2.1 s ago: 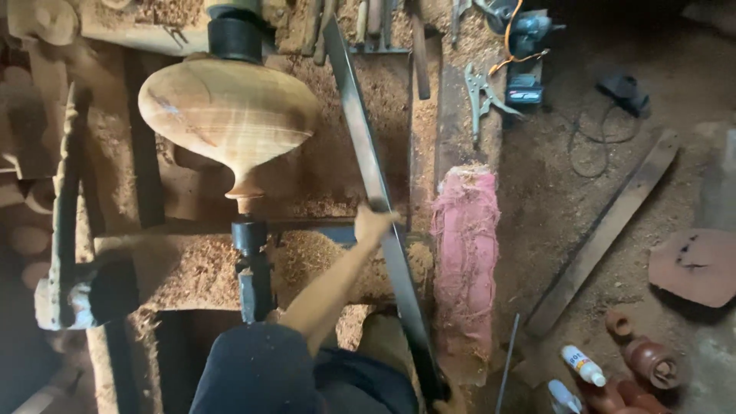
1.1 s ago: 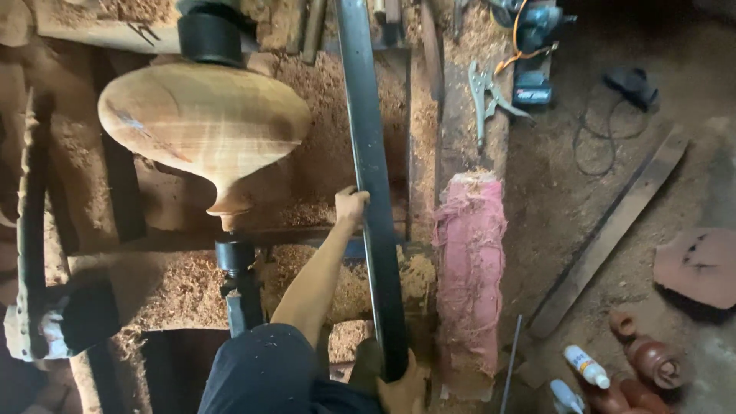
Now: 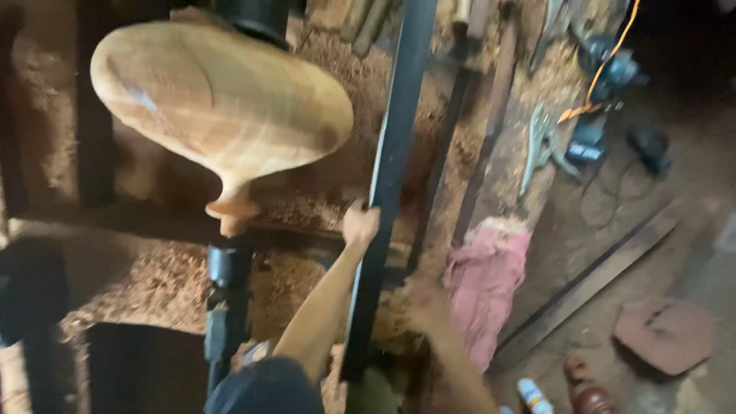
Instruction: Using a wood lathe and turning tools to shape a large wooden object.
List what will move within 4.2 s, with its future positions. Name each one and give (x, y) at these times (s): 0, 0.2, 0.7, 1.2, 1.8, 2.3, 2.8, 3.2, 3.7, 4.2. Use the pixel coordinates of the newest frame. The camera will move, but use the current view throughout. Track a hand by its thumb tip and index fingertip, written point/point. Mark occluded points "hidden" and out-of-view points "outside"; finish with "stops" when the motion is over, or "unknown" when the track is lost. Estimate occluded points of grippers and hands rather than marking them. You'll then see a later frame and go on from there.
long dark steel bar: (388, 178) (381, 175) (386, 148) (382, 159) (383, 169) (379, 172) (375, 165) (365, 177) stops
notched tool rest bar on a wooden block: outside outside outside outside outside outside outside outside (39, 210) (47, 213)
long turning chisel with black wrapped handle: (354, 17) (354, 17) (354, 17) (354, 17) outside outside outside (625, 191) hidden hidden
turning tool with taped wooden handle: (373, 25) (373, 25) (373, 25) (373, 25) outside outside (441, 26) stops
left hand: (375, 209)/(364, 199) (363, 214)/(354, 208) (368, 221)/(363, 212) (370, 226)/(361, 210) (370, 221)/(363, 208) (368, 223)/(360, 210) (369, 193)/(365, 183) (341, 233)/(331, 215) (75, 236)/(5, 245) (57, 273)/(27, 274)
right hand: (406, 286)/(411, 278) (467, 128)/(464, 123) outside outside (330, 37)/outside (439, 73)/(476, 9) (501, 33)/(523, 9) (608, 157)/(613, 132) unknown

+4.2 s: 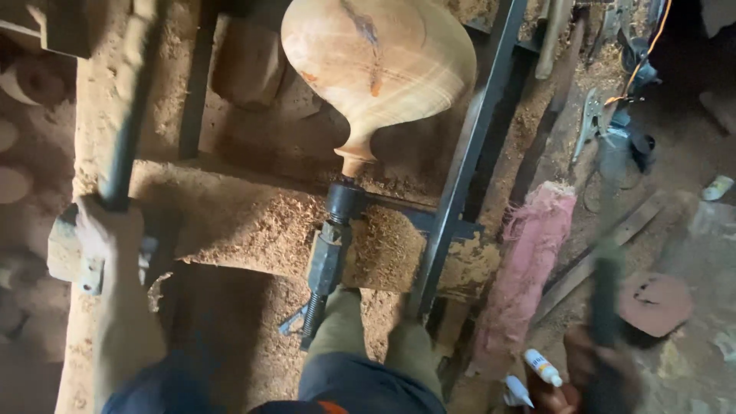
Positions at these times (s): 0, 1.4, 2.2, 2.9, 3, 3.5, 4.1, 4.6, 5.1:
notched tool rest bar on a wooden block: (124, 144) (356, 203) (355, 181) (349, 178) (349, 177) (350, 178) (341, 185) (332, 193) (326, 196)
long turning chisel with black wrapped handle: hidden (551, 307) (710, 195) (588, 72) (575, 73) (550, 74) stops
silver locking pliers: (592, 121) (592, 121) (592, 121) (592, 121) (592, 121) (592, 121) (503, 114) (486, 56) (484, 58)
left hand: (132, 206)/(102, 202) (317, 233)/(301, 214) (306, 218)/(289, 196) (336, 201)/(296, 173) (336, 202)/(296, 178) (337, 205)/(301, 187) (343, 206)/(302, 190) (343, 205)/(307, 191) (466, 161)/(453, 157)

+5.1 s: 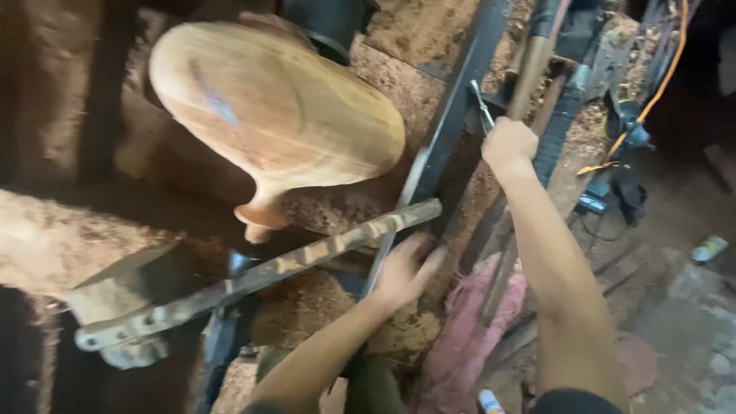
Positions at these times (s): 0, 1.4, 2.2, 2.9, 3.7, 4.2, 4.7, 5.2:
notched tool rest bar on a wooden block: (262, 275) (262, 275) (262, 275) (262, 275) (305, 250) (306, 243) stops
long turning chisel with black wrapped handle: (558, 132) (558, 132) (569, 131) (595, 132) (513, 262) (448, 364) (444, 325) (439, 315)
silver locking pliers: (483, 109) (468, 120) (510, 103) stops
left hand: (431, 255)/(421, 236) (488, 137)/(475, 155) outside (276, 179)/(256, 166) (313, 237)/(296, 221) (337, 237)/(357, 204) (360, 220)/(359, 191) (352, 217)/(350, 193)
right hand: (493, 138)/(499, 136) (476, 159)/(481, 150) (528, 197)/(554, 196) (563, 193)/(579, 174) unknown

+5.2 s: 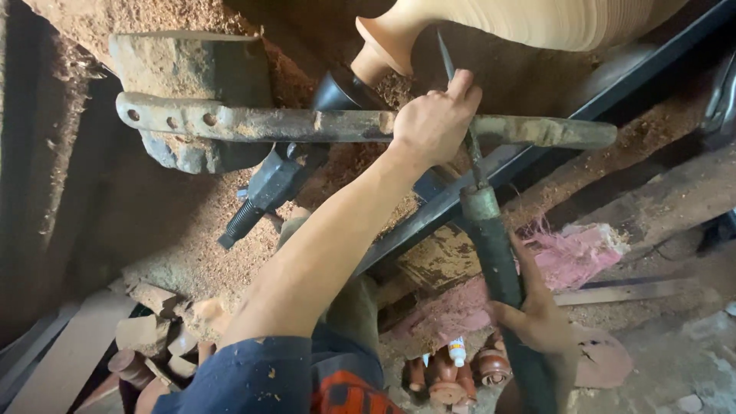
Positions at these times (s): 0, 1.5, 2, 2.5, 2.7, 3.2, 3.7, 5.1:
long turning chisel with black wrapped handle: (501, 276) (454, 273) (449, 269) (462, 267) (466, 267) (484, 262) (476, 261) (436, 267)
right hand: (489, 311)/(511, 240) (435, 302)/(470, 240) (426, 300)/(464, 237) (443, 300)/(471, 238) (448, 297)/(478, 233) (471, 294)/(495, 228) (463, 296)/(490, 231) (412, 298)/(452, 241)

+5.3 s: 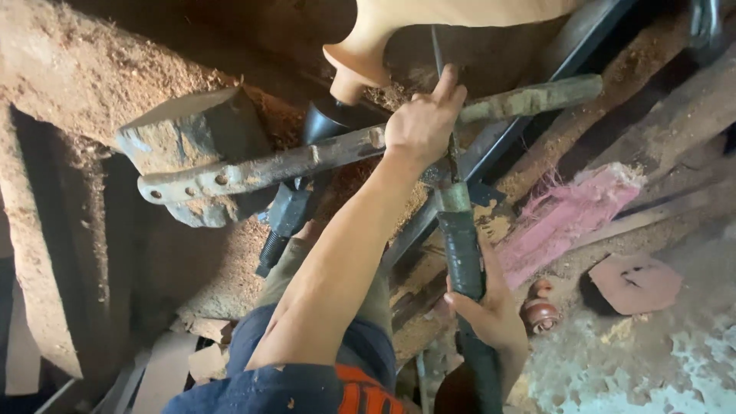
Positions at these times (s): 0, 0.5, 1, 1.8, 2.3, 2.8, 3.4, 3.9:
long turning chisel with black wrapped handle: (465, 265) (487, 255) (505, 248) (530, 232) (514, 234) (497, 245) (482, 252) (470, 254)
left hand: (432, 124)/(456, 89) (440, 118)/(460, 77) (445, 109)/(459, 71) (446, 106)/(457, 71) (443, 100)/(456, 61) (441, 104)/(460, 68) (439, 110)/(460, 68) (438, 110)/(460, 72)
right hand: (451, 297)/(480, 231) (477, 290)/(497, 224) (498, 279)/(514, 212) (529, 269)/(535, 200) (511, 268)/(524, 202) (491, 280)/(508, 211) (473, 285)/(493, 219) (458, 289)/(482, 224)

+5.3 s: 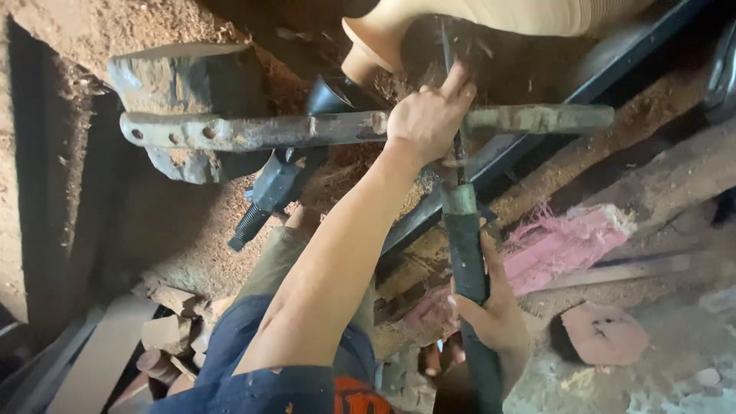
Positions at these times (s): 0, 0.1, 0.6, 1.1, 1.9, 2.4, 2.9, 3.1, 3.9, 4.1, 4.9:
long turning chisel with black wrapped handle: (469, 267) (472, 266) (495, 261) (506, 255) (527, 256) (504, 257) (489, 255) (480, 259) (455, 272) (449, 274) (401, 319)
left hand: (441, 123)/(468, 85) (442, 126)/(467, 83) (447, 122)/(467, 82) (449, 116)/(464, 84) (444, 123)/(459, 90) (444, 117)/(460, 85) (442, 113)/(460, 82) (444, 117)/(462, 83) (442, 129)/(473, 96) (446, 132)/(475, 101) (268, 130)/(273, 109)
right hand: (457, 301)/(485, 235) (461, 300)/(489, 233) (486, 294)/(506, 229) (500, 293)/(519, 226) (517, 291)/(533, 224) (498, 291)/(516, 226) (479, 291)/(502, 229) (469, 291)/(494, 230) (441, 307)/(474, 246) (432, 308)/(465, 250) (382, 348)/(416, 305)

